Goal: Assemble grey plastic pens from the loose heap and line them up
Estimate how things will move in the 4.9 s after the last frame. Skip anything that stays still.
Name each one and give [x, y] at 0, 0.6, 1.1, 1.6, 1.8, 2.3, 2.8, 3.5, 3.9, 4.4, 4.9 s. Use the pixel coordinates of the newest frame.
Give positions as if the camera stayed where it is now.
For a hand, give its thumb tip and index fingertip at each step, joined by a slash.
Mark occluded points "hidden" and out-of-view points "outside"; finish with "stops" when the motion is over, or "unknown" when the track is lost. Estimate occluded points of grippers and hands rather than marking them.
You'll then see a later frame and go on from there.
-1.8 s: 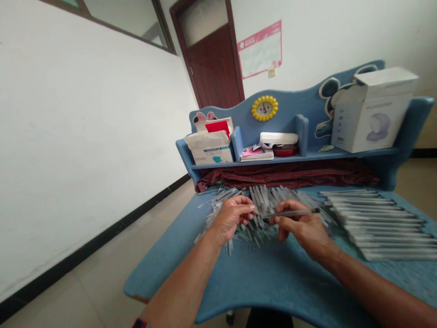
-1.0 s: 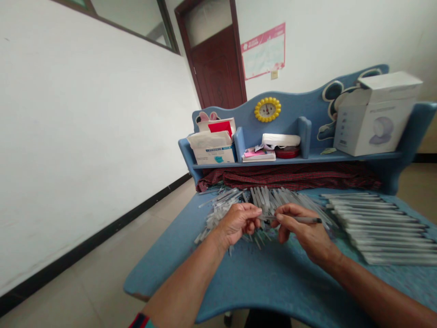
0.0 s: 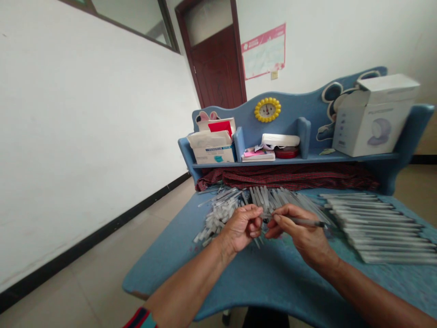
grey plastic pen: [292, 220] [277, 202] [273, 211] [384, 228] [390, 233] hidden hidden hidden hidden hidden hidden
grey plastic pen: hidden hidden hidden hidden hidden hidden hidden hidden hidden [244, 195] [270, 199]
left hand: [266, 212]/[258, 216] [258, 200]/[252, 204] [264, 203]/[259, 209] [264, 204]/[259, 213] [267, 208]/[262, 216] [258, 206]/[256, 212] [245, 214]/[248, 216] [243, 211]/[252, 209] [244, 208]/[249, 211] [244, 197]/[246, 194] [259, 204]/[259, 200]
right hand: [274, 216]/[274, 223] [282, 202]/[281, 203] [276, 216]/[278, 218] [382, 225]/[374, 229] [404, 233]/[396, 236] unknown

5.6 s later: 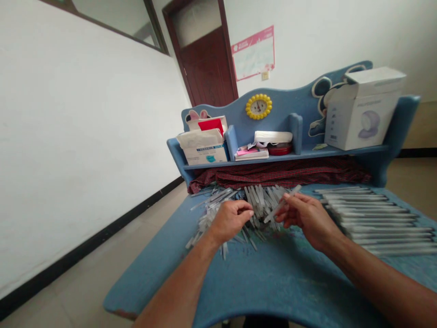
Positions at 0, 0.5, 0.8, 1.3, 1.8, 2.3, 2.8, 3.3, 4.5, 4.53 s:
grey plastic pen: [282, 204] [281, 208] [279, 211] [277, 215] [275, 215] [277, 215] stops
thin pen ink refill: hidden hidden hidden [256, 209] [239, 197] [247, 201] [256, 208] hidden hidden hidden
right hand: [282, 195]/[282, 205] [278, 199]/[280, 213] [277, 201]/[280, 215] [274, 205]/[277, 219] [277, 220]/[278, 225] [278, 222]/[281, 226] stops

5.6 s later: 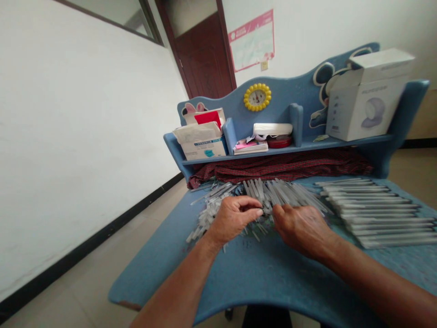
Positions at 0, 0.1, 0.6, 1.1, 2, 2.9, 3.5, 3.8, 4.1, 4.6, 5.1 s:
left hand: [262, 213]/[263, 209] [263, 213]/[264, 210] [262, 214]/[266, 212] [262, 216]/[268, 216] [262, 215]/[264, 215] [263, 212]/[262, 219] [263, 215]/[263, 213] [264, 211]/[261, 218] [263, 216]/[263, 215] [263, 217]/[263, 217] [265, 217]/[263, 220]

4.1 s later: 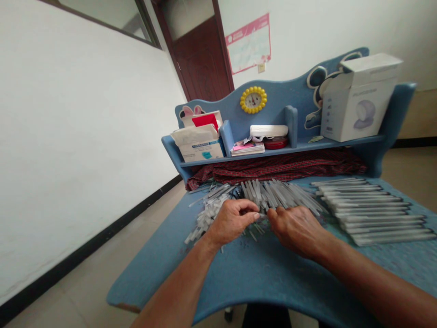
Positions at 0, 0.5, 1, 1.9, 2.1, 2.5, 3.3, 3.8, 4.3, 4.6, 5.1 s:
grey plastic pen: [270, 216] [270, 215] [270, 216] [270, 216] [270, 216] [270, 216] [270, 214] [269, 214] [269, 214] [269, 213] [282, 195]
left hand: [259, 216]/[260, 215] [259, 218]/[260, 217] [261, 217]/[260, 221] [259, 213]/[256, 223] [259, 214]/[258, 221] [259, 216]/[260, 219] [240, 201]/[239, 208] [233, 219]/[235, 222] [230, 225]/[238, 226] [240, 214]/[239, 218] [241, 200]/[241, 203]
right hand: [277, 219]/[276, 223] [277, 219]/[276, 223] [278, 220]/[276, 223] [278, 220]/[276, 224] [279, 221]/[276, 224] [279, 221]/[276, 224] [277, 217]/[276, 222] [276, 218]/[276, 223] [276, 218]/[276, 223] [273, 215]/[275, 220] [275, 198]/[276, 197]

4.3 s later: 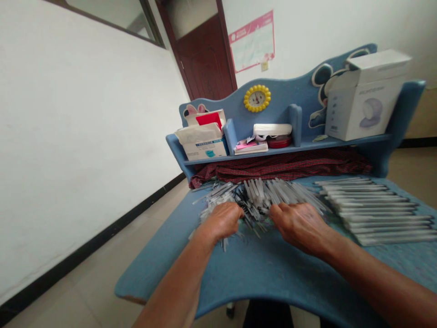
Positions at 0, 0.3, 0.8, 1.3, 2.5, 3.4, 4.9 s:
grey plastic pen: [272, 212] [272, 211] [286, 193] [281, 200] [283, 194] [286, 195] [280, 194]
left hand: [233, 222]/[241, 224] [243, 211]/[242, 216] [244, 197]/[245, 201] [244, 199]/[248, 202] [251, 204]/[248, 208] [257, 206]/[256, 211] [255, 199]/[255, 210]
right hand: [280, 216]/[279, 221] [276, 213]/[278, 218] [278, 195]/[279, 195] [274, 203]/[271, 200] [281, 193]/[279, 192] [281, 196]/[281, 194] [281, 189]/[278, 198]

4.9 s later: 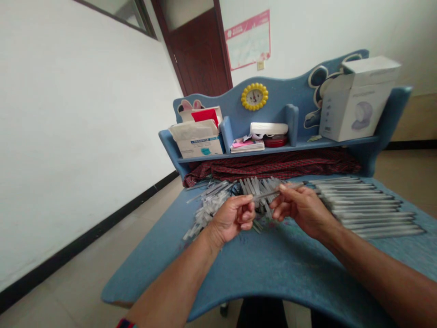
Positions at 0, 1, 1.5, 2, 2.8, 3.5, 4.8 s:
grey plastic pen: [277, 192] [330, 184] [355, 198] hidden hidden hidden hidden
grey plastic pen barrel: hidden hidden hidden hidden hidden [254, 193] [273, 205]
left hand: [253, 197]/[253, 209] [258, 198]/[251, 213] [249, 196]/[242, 208] [221, 207]/[219, 211] [232, 200]/[235, 197] [254, 197]/[256, 196] [247, 216]/[249, 220]
right hand: [279, 187]/[276, 196] [331, 187]/[326, 189] [367, 203]/[362, 204] unknown

